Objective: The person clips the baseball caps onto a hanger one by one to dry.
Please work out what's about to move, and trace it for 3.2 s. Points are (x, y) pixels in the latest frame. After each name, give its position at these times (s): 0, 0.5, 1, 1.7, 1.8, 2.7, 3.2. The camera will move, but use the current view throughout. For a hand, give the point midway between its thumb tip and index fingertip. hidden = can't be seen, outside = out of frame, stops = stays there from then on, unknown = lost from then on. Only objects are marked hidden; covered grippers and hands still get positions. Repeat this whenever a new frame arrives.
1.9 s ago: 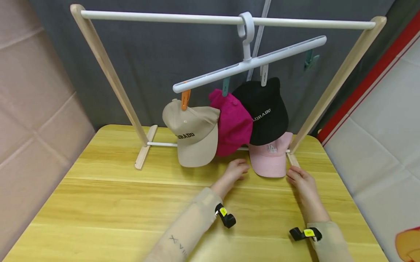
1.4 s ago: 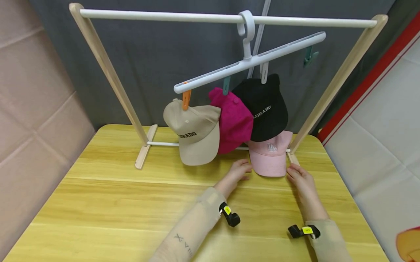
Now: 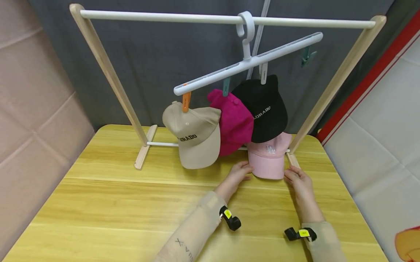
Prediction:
light pink LA baseball cap: (268, 156) (270, 158) (267, 158) (267, 158) (266, 158) (271, 165) hidden
right hand: (289, 170) (292, 173) (288, 172) (285, 172) (284, 173) (286, 181) unknown

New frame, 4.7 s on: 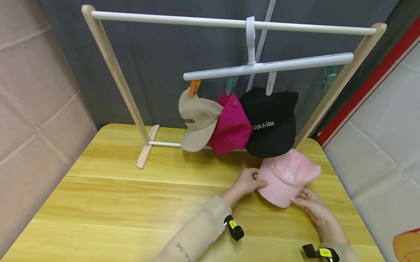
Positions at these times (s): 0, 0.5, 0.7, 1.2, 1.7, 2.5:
light pink LA baseball cap: (286, 177) (291, 178) (291, 180) (294, 180) (299, 181) hidden
left hand: (266, 181) (273, 180) (272, 182) (275, 180) (277, 181) unknown

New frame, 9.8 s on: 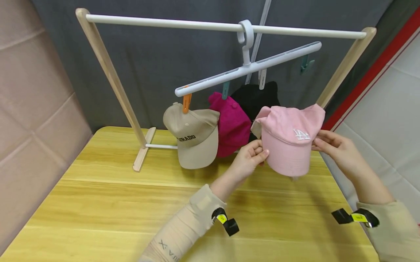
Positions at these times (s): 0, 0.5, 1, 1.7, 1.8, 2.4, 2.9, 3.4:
right hand: (316, 137) (331, 114) (333, 97) (334, 75) (334, 72) (326, 65) (318, 61) unknown

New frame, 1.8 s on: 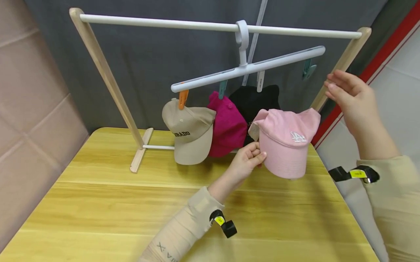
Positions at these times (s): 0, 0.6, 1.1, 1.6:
right hand: (333, 78) (326, 70) (318, 64) unknown

